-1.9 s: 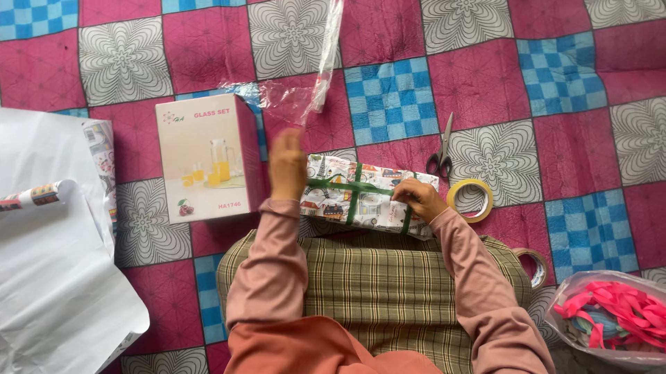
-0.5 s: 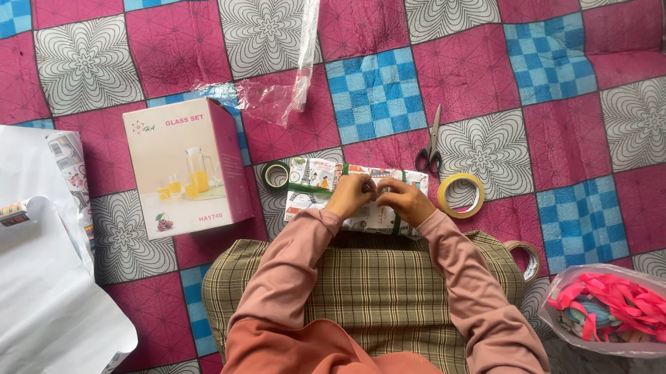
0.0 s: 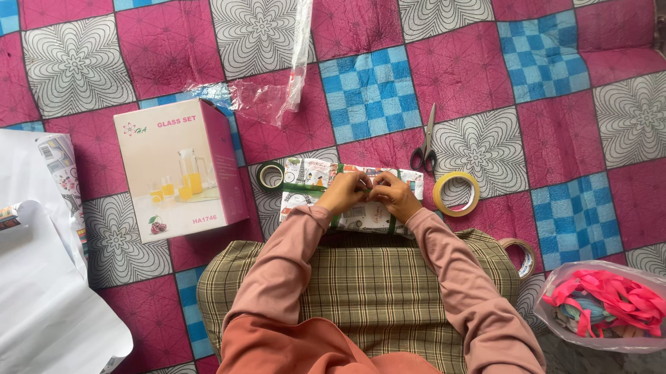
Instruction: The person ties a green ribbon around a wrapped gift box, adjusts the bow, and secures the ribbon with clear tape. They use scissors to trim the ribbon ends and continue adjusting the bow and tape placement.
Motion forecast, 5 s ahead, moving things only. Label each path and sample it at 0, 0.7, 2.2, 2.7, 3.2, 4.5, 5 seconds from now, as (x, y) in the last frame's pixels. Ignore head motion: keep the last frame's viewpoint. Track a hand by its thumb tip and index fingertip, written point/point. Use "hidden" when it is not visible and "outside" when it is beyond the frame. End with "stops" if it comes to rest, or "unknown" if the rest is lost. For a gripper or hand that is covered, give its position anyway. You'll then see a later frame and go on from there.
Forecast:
black-handled scissors: (427, 145) (429, 139) (413, 225) (412, 224) (416, 221) (428, 172) (428, 172)
long green ribbon: (367, 191) (377, 196) (381, 193) (382, 191) (383, 193) (381, 191) (375, 189)
left hand: (367, 195)/(369, 186) (369, 198)/(374, 187) (376, 193)/(375, 169) (379, 194)/(378, 170) stops
right hand: (372, 199)/(371, 197) (414, 162)/(417, 159) (424, 248)/(427, 226) (420, 248)/(424, 226) (427, 243)/(429, 223) (400, 197)/(394, 192) (385, 199)/(381, 196)

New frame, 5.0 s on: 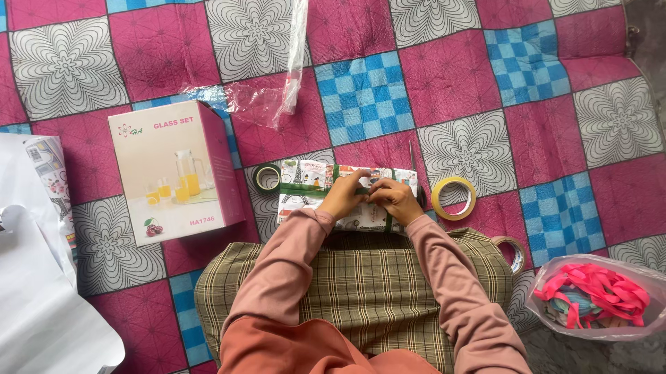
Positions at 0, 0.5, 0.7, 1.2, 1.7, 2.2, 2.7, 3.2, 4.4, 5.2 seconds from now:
short green ribbon piece: (310, 187) (303, 181) (263, 139) (248, 186) stops
left hand: (366, 198)/(370, 176) (354, 182)/(356, 162) (256, 146)/(264, 136) (357, 202)/(361, 195) (358, 195)/(360, 194) (361, 195)/(362, 192) (361, 195)/(359, 191) (363, 196)/(359, 193) (365, 230)/(365, 197) (367, 240)/(367, 201)
right hand: (375, 202)/(371, 198) (377, 200)/(373, 197) (379, 198)/(374, 196) (377, 200)/(374, 198) (419, 189)/(413, 184) (380, 203)/(375, 202) (372, 197)/(368, 192) (367, 194)/(371, 186) (373, 204)/(372, 198) (365, 197)/(366, 192)

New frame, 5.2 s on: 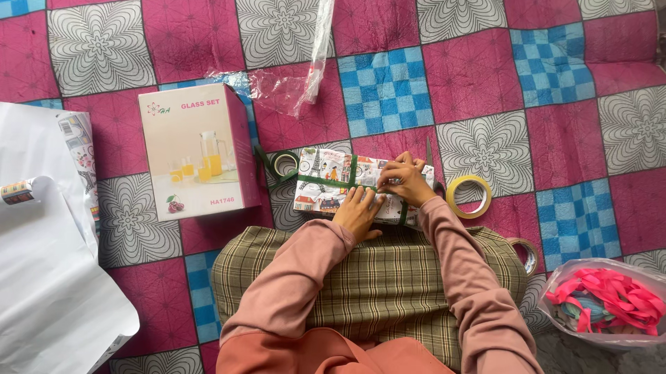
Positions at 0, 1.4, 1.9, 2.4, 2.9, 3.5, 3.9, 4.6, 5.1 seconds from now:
yellowish clear tape roll: (468, 196) (468, 196) (459, 189) (473, 190) (431, 261) (375, 303) (364, 290) (374, 298) (382, 298)
long green ribbon: (377, 190) (369, 189) (372, 190) (371, 186) (357, 256) stops
left hand: (379, 235)/(381, 197) (360, 206)/(359, 194) (359, 201)/(359, 191) (359, 197)/(361, 185) (367, 235)/(376, 201) (375, 309)/(378, 288) (341, 244)/(360, 244) (379, 283)/(376, 269) (382, 279)/(380, 264)
right hand: (379, 193)/(380, 188) (493, 171)/(507, 171) (451, 203)/(457, 186) (502, 203)/(487, 190) (466, 277)/(456, 258) (413, 288)/(407, 267) (418, 302)/(401, 272) (399, 275)/(394, 273) (413, 282)/(399, 274)

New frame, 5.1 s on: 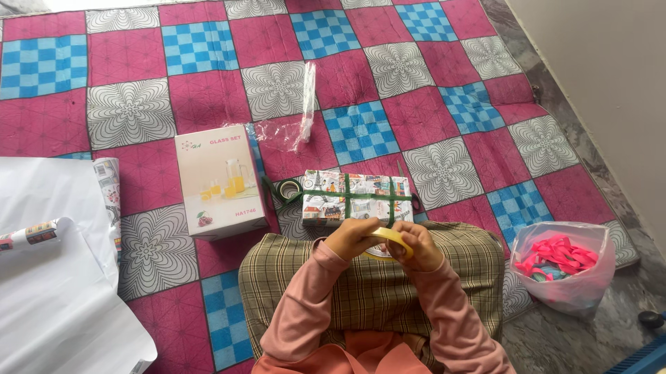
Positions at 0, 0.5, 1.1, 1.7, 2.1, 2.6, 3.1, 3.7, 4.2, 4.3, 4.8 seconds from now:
yellowish clear tape roll: (386, 243) (377, 230) (371, 228) (377, 240) (381, 229) (378, 235) (378, 237) (363, 230) (378, 219) (375, 224) (356, 222)
left hand: (381, 239)/(377, 230) (353, 218)/(365, 214) (345, 215)/(356, 211) (378, 237)/(371, 231) (367, 232)/(369, 226) (378, 241)/(370, 234) (373, 234)/(370, 228) (340, 216)/(349, 219) (371, 211)/(369, 198) (372, 216)/(370, 203) (349, 202)/(348, 197)
right hand: (404, 232)/(392, 237) (412, 239)/(394, 228) (400, 242)/(375, 230) (386, 231)/(383, 238) (415, 233)/(399, 234) (391, 237)/(386, 241) (409, 242)/(387, 241) (395, 251)/(374, 240) (386, 222)/(376, 224) (387, 223)/(374, 225) (370, 236)/(356, 222)

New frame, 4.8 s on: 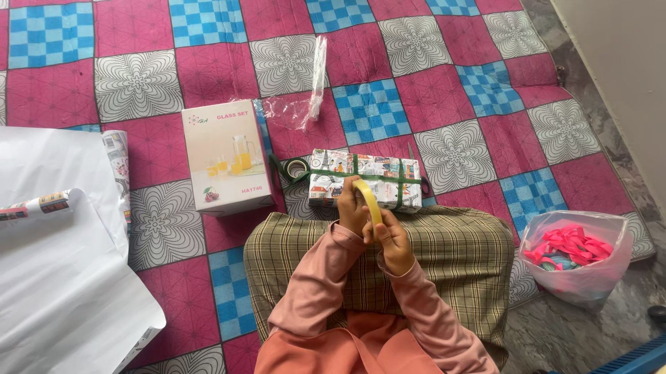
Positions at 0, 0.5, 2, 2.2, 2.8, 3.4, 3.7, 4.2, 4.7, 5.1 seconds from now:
yellowish clear tape roll: (367, 209) (366, 210) (361, 222) (361, 218) (380, 231) (368, 233) (354, 225) (370, 224) (368, 225) (363, 223)
left hand: (361, 187)/(361, 182) (362, 199)/(359, 182) (357, 209)/(359, 205) (354, 208)/(360, 206) (369, 218)/(374, 206) (361, 217)/(358, 210) (354, 212)/(354, 208) (364, 214)/(366, 200) (356, 211)/(357, 201) (352, 206)/(351, 201)
right hand: (381, 225)/(367, 209) (377, 227)/(372, 222) (381, 241)/(374, 222) (379, 238)/(376, 219) (393, 239)/(387, 228) (382, 256)/(375, 219) (367, 249)/(364, 221) (378, 239)/(372, 229) (380, 239)/(371, 226) (377, 239)/(367, 220)

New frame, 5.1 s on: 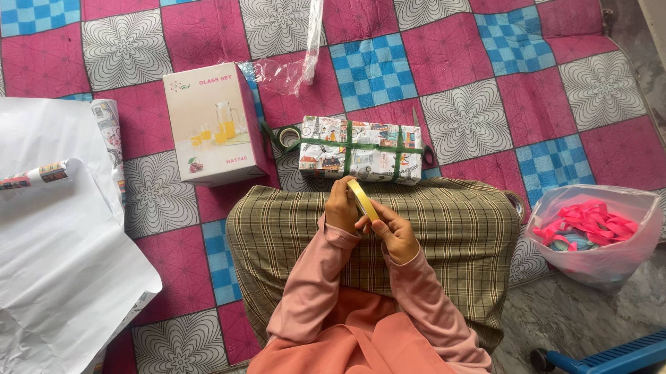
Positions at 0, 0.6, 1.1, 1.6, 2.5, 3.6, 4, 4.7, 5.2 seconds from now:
yellowish clear tape roll: (363, 203) (368, 204) (369, 204) (377, 205) (381, 217) (380, 217) (382, 219) (382, 219) (381, 212)
left hand: (352, 183)/(352, 178) (354, 183)/(353, 177) (357, 186)/(356, 179) (365, 185)/(360, 170) (378, 218)/(371, 220) (373, 201)/(366, 219) (375, 201)/(369, 218) (375, 201)/(370, 216) (365, 195)/(362, 213)
right hand: (375, 222)/(367, 200) (386, 220)/(371, 200) (386, 222)/(373, 210) (400, 210)/(383, 205) (388, 220)/(390, 216) (394, 218)/(386, 218) (392, 220)/(386, 220) (397, 223)/(387, 221) (403, 219)/(393, 201)

